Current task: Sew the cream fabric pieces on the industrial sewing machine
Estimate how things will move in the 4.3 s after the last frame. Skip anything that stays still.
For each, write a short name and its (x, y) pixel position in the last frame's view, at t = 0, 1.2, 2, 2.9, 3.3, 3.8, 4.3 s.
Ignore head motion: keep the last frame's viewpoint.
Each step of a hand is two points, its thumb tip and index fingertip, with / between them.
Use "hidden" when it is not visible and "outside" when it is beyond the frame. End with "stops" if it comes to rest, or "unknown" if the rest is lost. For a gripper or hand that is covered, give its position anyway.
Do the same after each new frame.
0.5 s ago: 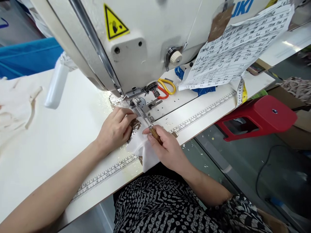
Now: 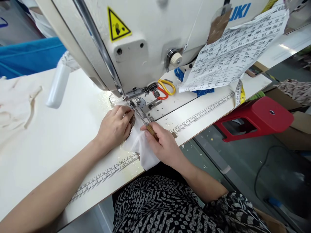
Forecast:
wooden-handled awl: (147, 125) (144, 120) (144, 121) (144, 120) (144, 122) (161, 150) (160, 144)
cream fabric piece: (143, 142) (137, 134) (137, 134) (136, 135) (135, 137) (147, 143) (149, 141)
left hand: (128, 120)/(135, 113) (132, 109)/(130, 112) (132, 109)/(130, 112) (132, 109)/(127, 112) (127, 114)/(135, 113) (136, 123)/(140, 115) (137, 126)/(141, 113)
right hand: (147, 132)/(142, 132) (146, 125)/(145, 120) (147, 124)/(144, 119) (147, 123)/(144, 122) (149, 126)/(147, 122) (171, 155)/(162, 153) (168, 149)/(160, 147)

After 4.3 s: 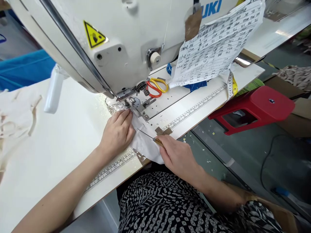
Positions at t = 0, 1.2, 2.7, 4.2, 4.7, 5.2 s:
wooden-handled awl: (155, 140) (145, 131) (165, 135) (140, 127) (140, 126) (141, 132)
cream fabric piece: (145, 138) (139, 131) (127, 117) (113, 105) (112, 103) (105, 98)
left hand: (132, 125)/(136, 112) (133, 129)/(135, 116) (135, 130)/(137, 117) (132, 124)/(133, 114) (130, 124)/(131, 114) (123, 124)/(127, 114)
right hand: (163, 144)/(156, 143) (152, 135)/(147, 133) (172, 140)/(166, 138) (138, 134)/(134, 130) (139, 132)/(135, 126) (137, 139)/(133, 130)

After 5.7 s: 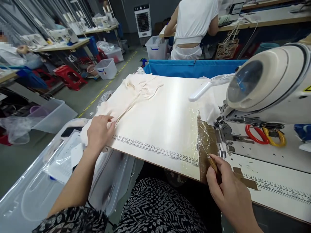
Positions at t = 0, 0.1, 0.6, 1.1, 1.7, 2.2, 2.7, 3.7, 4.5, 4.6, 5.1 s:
wooden-handled awl: (210, 160) (209, 160) (196, 143) (196, 143) outside outside outside outside outside (274, 229) (256, 203)
cream fabric piece: hidden (103, 125) (131, 126) (178, 145) (215, 180) (234, 199) (240, 194) (242, 183) (237, 167) (236, 165) (232, 160)
left hand: (115, 122)/(114, 120) (108, 124)/(107, 125) (128, 128)/(128, 129) (169, 144)/(170, 146) (199, 158)/(203, 132) (214, 153)/(214, 135) (221, 149)/(219, 132) (220, 145)/(220, 135) (221, 145)/(221, 135) (221, 145)/(221, 135) (220, 142)/(220, 135)
right hand: (211, 167)/(208, 157) (210, 167)/(207, 157) (190, 146)/(184, 141) (188, 146)/(184, 145) outside outside outside outside (268, 231)/(250, 220) (266, 226)/(248, 217) (249, 201)/(234, 193)

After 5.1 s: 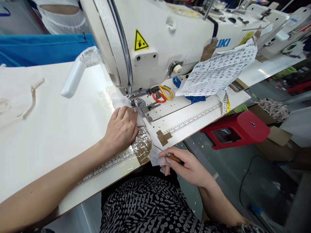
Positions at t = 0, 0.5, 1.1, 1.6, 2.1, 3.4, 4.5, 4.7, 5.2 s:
wooden-handled awl: (169, 155) (164, 154) (165, 155) (159, 149) (164, 162) (145, 118) (144, 119) (158, 142) (172, 167)
cream fabric piece: (150, 132) (145, 135) (145, 135) (144, 135) (151, 152) (141, 125) (139, 126) (152, 138) (160, 153)
left hand: (137, 122)/(137, 114) (132, 123)/(135, 114) (132, 119)/(136, 109) (136, 124)/(139, 115) (133, 119)/(136, 112) (134, 112)/(134, 110) (133, 112)/(136, 112) (130, 116)/(138, 115) (134, 121)/(140, 114)
right hand: (165, 158)/(159, 159) (158, 159)/(154, 158) (162, 156)/(155, 157) (156, 151)/(150, 151) (160, 164)/(149, 159) (146, 124)/(142, 122) (148, 126)/(145, 123) (163, 145)/(156, 143) (175, 169)/(165, 167)

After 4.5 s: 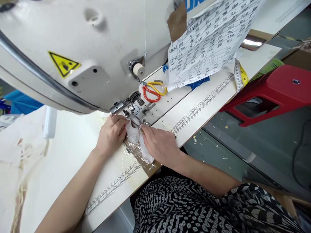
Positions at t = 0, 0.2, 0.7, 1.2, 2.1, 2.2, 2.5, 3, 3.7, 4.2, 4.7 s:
wooden-handled awl: (140, 127) (159, 151) (180, 177) (178, 159) (161, 144) (159, 144) (152, 140) (144, 134) (138, 141) (138, 156) (141, 128)
cream fabric piece: (137, 137) (152, 147) (164, 162) (163, 168) (152, 158) (151, 157) (146, 156) (142, 153) (137, 152) (139, 159) (134, 141)
left hand: (127, 125)/(130, 123) (125, 129)/(133, 125) (129, 134)/(136, 124) (126, 133)/(133, 122) (123, 132)/(133, 125) (123, 131)/(133, 124) (122, 132)/(132, 124) (123, 132)/(130, 124) (127, 131)/(130, 122) (126, 121)/(127, 122) (126, 120)/(125, 124)
right hand: (147, 134)/(143, 130) (165, 154)/(157, 152) (185, 179)/(172, 178) (170, 171)/(170, 171) (158, 151)/(152, 151) (157, 150)/(151, 149) (152, 146)/(146, 146) (144, 140)/(141, 141) (141, 148)/(134, 146) (145, 160)/(134, 155) (145, 133)/(141, 129)

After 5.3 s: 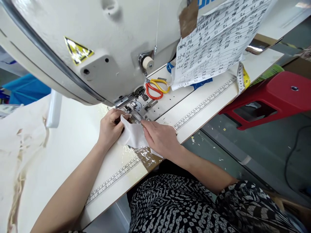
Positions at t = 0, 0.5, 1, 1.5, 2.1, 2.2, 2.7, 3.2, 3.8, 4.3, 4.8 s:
wooden-handled awl: (142, 122) (142, 122) (142, 122) (143, 121) (140, 122) (140, 122) (141, 122) (160, 150) (164, 154) (162, 149) (157, 148)
cream fabric piece: (135, 135) (135, 135) (134, 135) (133, 134) (133, 134) (133, 135) (133, 134) (145, 148) (148, 147) (149, 145) (146, 141)
left hand: (129, 115)/(127, 118) (128, 116)/(127, 118) (128, 116)/(128, 117) (127, 116)/(128, 117) (126, 119)/(126, 116) (125, 119)/(126, 115) (127, 116)/(125, 119) (128, 127)/(136, 121) (133, 131)/(139, 120) (136, 132)/(136, 118) (138, 138)/(140, 123)
right hand: (146, 128)/(142, 124) (146, 128)/(142, 124) (145, 128)/(141, 123) (146, 129)/(142, 124) (145, 128)/(141, 123) (144, 128)/(141, 122) (145, 128)/(141, 124) (167, 156)/(161, 152) (173, 156)/(162, 153) (171, 151)/(164, 151) (165, 149)/(162, 153)

